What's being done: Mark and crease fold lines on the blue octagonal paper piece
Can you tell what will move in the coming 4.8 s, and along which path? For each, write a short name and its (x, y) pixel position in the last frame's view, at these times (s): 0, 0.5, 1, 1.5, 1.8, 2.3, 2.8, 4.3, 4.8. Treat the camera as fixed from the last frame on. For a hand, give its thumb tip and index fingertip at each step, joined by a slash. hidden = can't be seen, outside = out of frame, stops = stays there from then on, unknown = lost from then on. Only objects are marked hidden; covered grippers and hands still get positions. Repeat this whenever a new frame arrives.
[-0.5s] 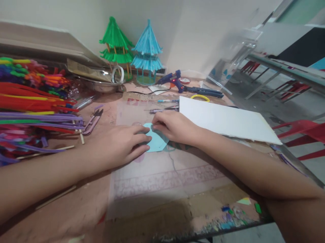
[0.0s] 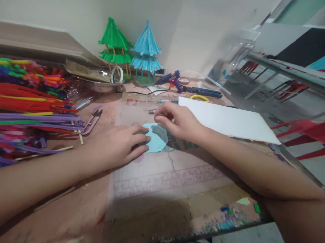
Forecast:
light blue octagonal paper piece: (152, 138) (152, 137) (153, 137) (152, 137) (153, 138) (152, 137) (152, 137) (146, 138) (145, 138)
left hand: (147, 146)/(148, 142) (146, 147)/(144, 143) (147, 147)/(143, 144) (146, 147)/(144, 142) (146, 147)/(143, 142) (146, 147)/(144, 143) (146, 146)/(144, 143) (146, 147)/(148, 143) (148, 150)/(154, 147)
right hand: (156, 119)/(157, 120) (157, 131)/(156, 133) (159, 131)/(156, 137) (160, 130)/(156, 137) (160, 129)/(157, 135) (163, 130)/(160, 137) (168, 127)/(164, 135) (160, 127)/(157, 125) (159, 137)/(156, 141)

